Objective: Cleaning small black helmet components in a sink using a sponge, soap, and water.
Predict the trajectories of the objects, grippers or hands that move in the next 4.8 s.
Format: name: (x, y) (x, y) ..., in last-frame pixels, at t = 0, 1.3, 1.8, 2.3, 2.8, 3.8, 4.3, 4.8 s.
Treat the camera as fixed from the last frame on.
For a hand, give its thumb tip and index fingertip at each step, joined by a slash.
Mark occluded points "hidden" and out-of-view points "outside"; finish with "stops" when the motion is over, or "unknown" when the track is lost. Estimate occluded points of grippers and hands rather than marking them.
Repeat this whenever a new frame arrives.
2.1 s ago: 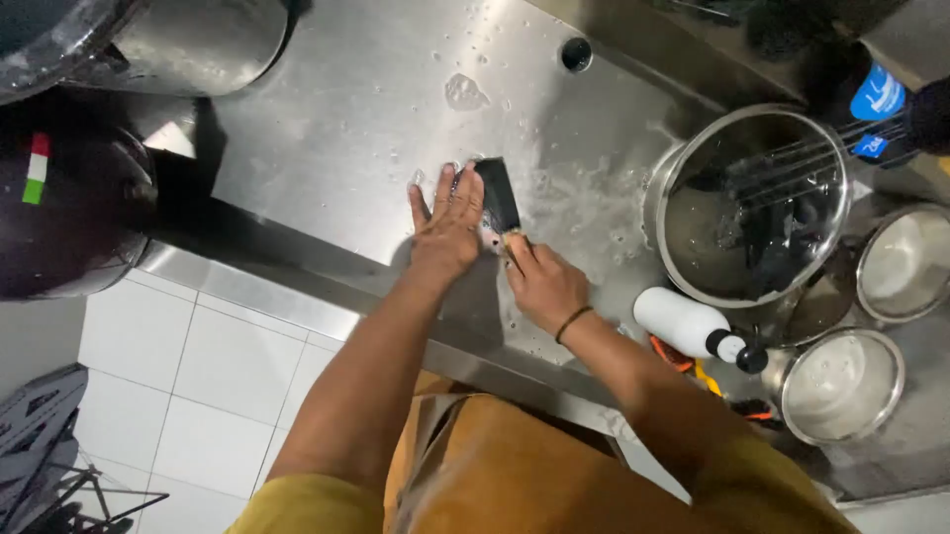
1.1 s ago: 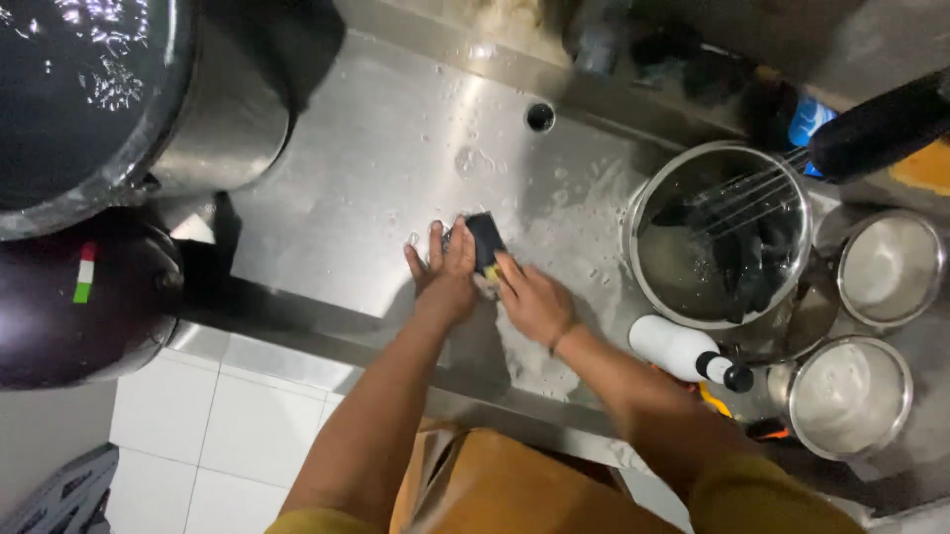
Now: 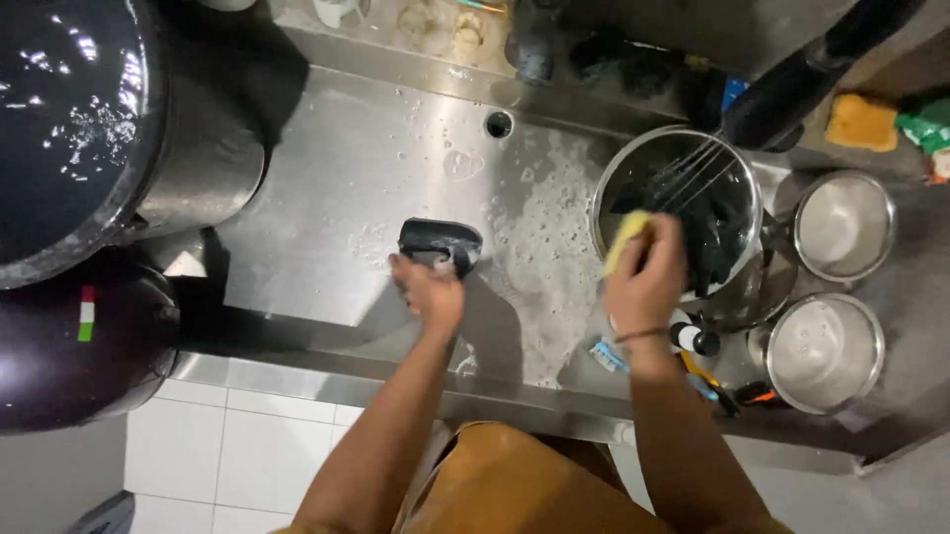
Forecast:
black helmet cheek pad: (441, 243) (455, 273) (460, 269) (447, 287) (458, 286) (447, 234) (457, 246) (465, 235)
yellow-bristled scrub brush: (628, 240) (448, 230) (477, 281) (447, 254) (465, 258) (453, 238) (469, 241) (464, 264)
left hand: (443, 271)/(394, 258) (452, 272)/(439, 235) (449, 264)/(451, 232) (442, 255)/(432, 250) (455, 264)/(443, 248) (448, 273)/(435, 238) (452, 272)/(431, 232) (449, 272)/(433, 231)
right hand: (637, 233)/(647, 217) (450, 235)/(454, 209) (480, 293)/(478, 264) (464, 270)/(457, 250) (470, 263)/(471, 236) (454, 236)/(462, 218) (475, 237)/(473, 212) (469, 279)/(463, 251)

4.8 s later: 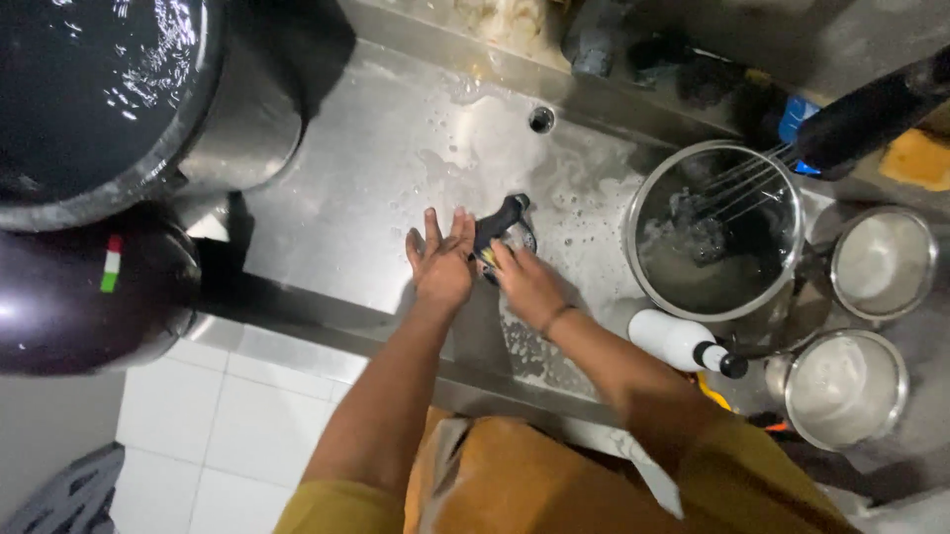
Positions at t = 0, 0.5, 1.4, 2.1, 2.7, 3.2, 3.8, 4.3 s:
black helmet cheek pad: (497, 227) (492, 254) (478, 230) (464, 225) (472, 225) (474, 223) (490, 237) (483, 262)
yellow-bristled scrub brush: (491, 257) (499, 235) (671, 240) (490, 200) (502, 185) (498, 264) (691, 223) (488, 221)
left hand: (476, 262)/(465, 218) (478, 263)/(471, 224) (462, 261)/(447, 236) (483, 270)/(480, 235) (485, 266)/(480, 231) (485, 268)/(481, 236) (475, 273)/(460, 226) (498, 271)/(481, 220)
right hand: (494, 272)/(492, 244) (506, 231)/(509, 203) (669, 233)/(691, 213) (494, 191)/(499, 171) (509, 178)/(516, 150) (501, 276)/(504, 261) (694, 232)/(717, 207) (492, 226)/(493, 208)

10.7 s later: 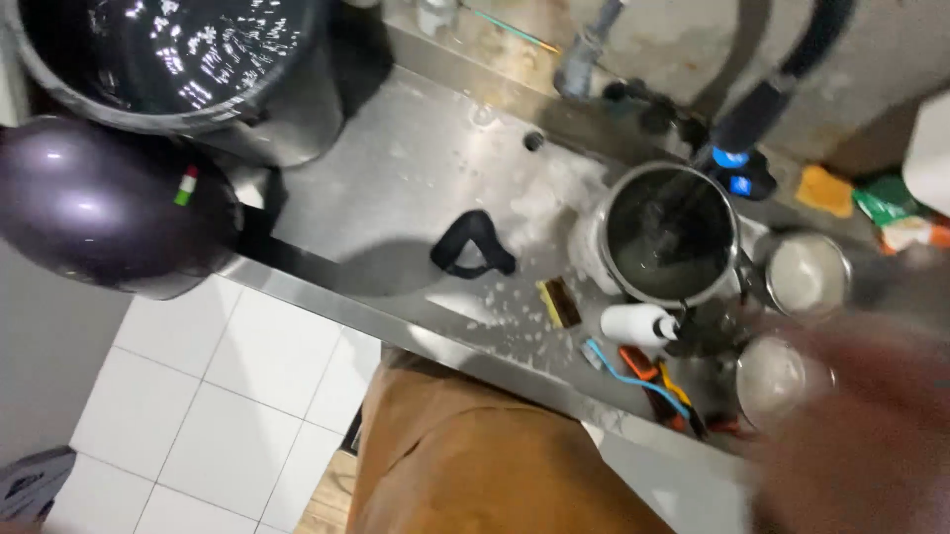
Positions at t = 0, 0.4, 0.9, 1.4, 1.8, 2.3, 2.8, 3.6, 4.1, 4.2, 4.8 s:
black helmet cheek pad: (471, 245) (471, 245) (482, 243) (483, 246) (479, 253) (492, 242) (475, 243) stops
yellow-bristled scrub brush: (558, 303) (549, 295) (628, 204) (505, 229) (493, 219) (504, 293) (638, 228) (500, 217) (496, 270) (504, 215) (500, 231)
left hand: (75, 224)/(95, 202) (438, 248)/(441, 235) (458, 256)/(455, 223) (475, 268)/(468, 227) (473, 263)/(466, 227) (478, 261)/(465, 224) (457, 254)/(433, 257) (469, 279)/(479, 250) (471, 275)/(480, 250) stops
right hand: (613, 288)/(597, 270) (551, 310)/(560, 271) (619, 219)/(658, 194) (505, 230)/(515, 215) (492, 221)/(500, 205) (509, 296)/(509, 268) (637, 234)/(671, 215) (500, 212)/(515, 199) (496, 284)/(494, 256) (504, 216)/(518, 190) (507, 226)/(510, 203)

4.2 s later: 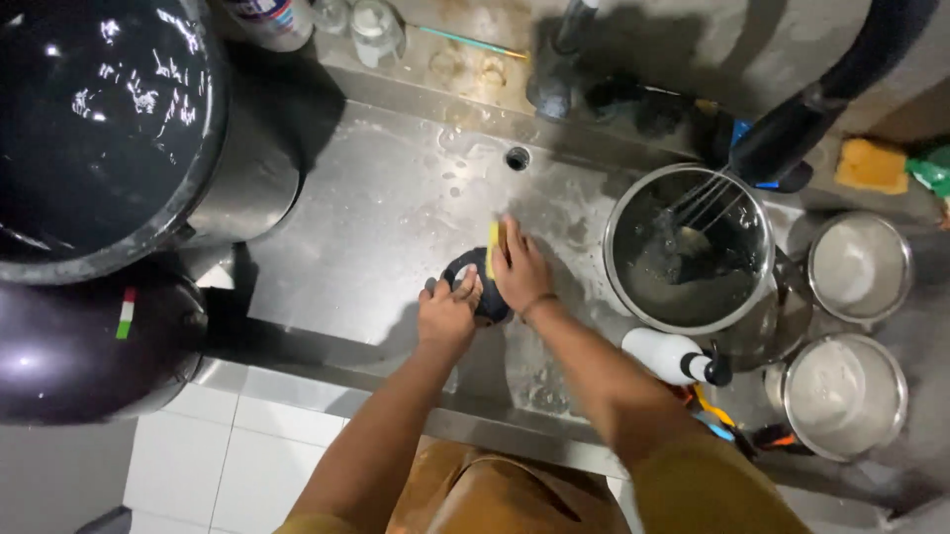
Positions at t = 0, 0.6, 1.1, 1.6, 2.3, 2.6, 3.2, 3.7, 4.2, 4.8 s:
black helmet cheek pad: (473, 282) (472, 278) (492, 271) (502, 263) (536, 234) (514, 252) (500, 268) (505, 266) (502, 303) (465, 270)
yellow-bristled scrub brush: (496, 248) (493, 270) (556, 358) stops
left hand: (472, 313)/(478, 285) (467, 309)/(476, 287) (488, 308)/(491, 290) (522, 266)/(475, 221) (529, 213)/(518, 219) (492, 234)/(488, 241) (482, 219)/(493, 248) (498, 247)/(494, 275) (495, 257)/(490, 265) (487, 298)/(469, 281)
right hand: (497, 248)/(508, 215) (501, 262)/(500, 234) (570, 337)/(575, 309) (580, 239)/(571, 240) (571, 224)/(576, 206) (534, 223)/(534, 223) (509, 225)/(503, 231) (512, 243)/(510, 260) (517, 262)/(522, 267) (652, 373)/(694, 345)

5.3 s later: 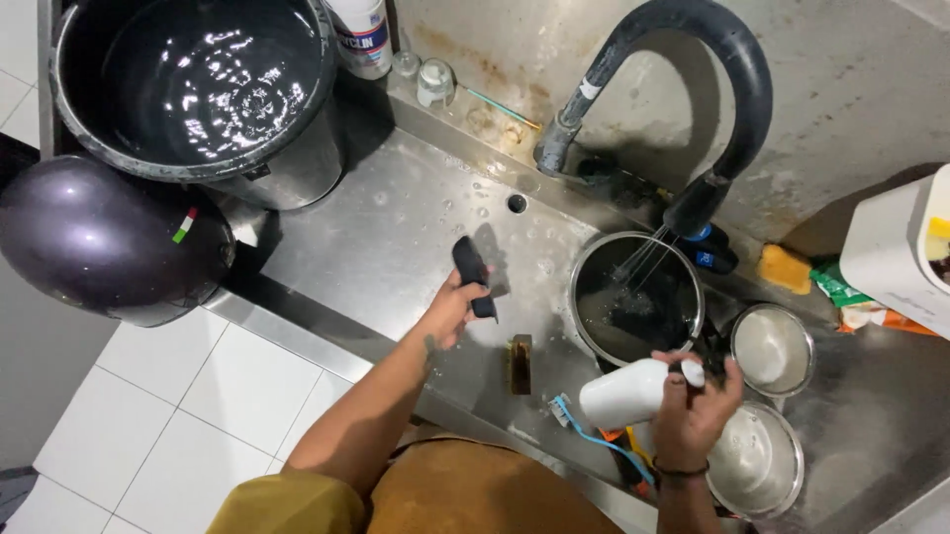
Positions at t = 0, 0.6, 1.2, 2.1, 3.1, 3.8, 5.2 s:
black helmet cheek pad: (472, 273) (494, 254) (497, 258) (495, 270) (471, 293) (455, 298) (455, 295)
yellow-bristled scrub brush: (520, 363) (520, 363) (520, 363) (520, 363) (520, 363) (520, 363) (616, 288)
white pump soap bottle: (632, 392) (535, 359) (549, 350) (545, 343) (594, 392) (602, 395) (607, 389)
left hand: (485, 287)/(482, 263) (510, 291)/(494, 276) (487, 302)/(492, 280) (476, 292)/(481, 291) (451, 300)/(464, 295) (428, 303)/(441, 304) (437, 308)/(454, 276)
right hand: (675, 378)/(727, 360) (527, 302)/(539, 262) (527, 289)/(534, 256) (528, 290)/(531, 256) (609, 393)/(626, 367) (618, 402)/(638, 392) (623, 291)/(650, 277)

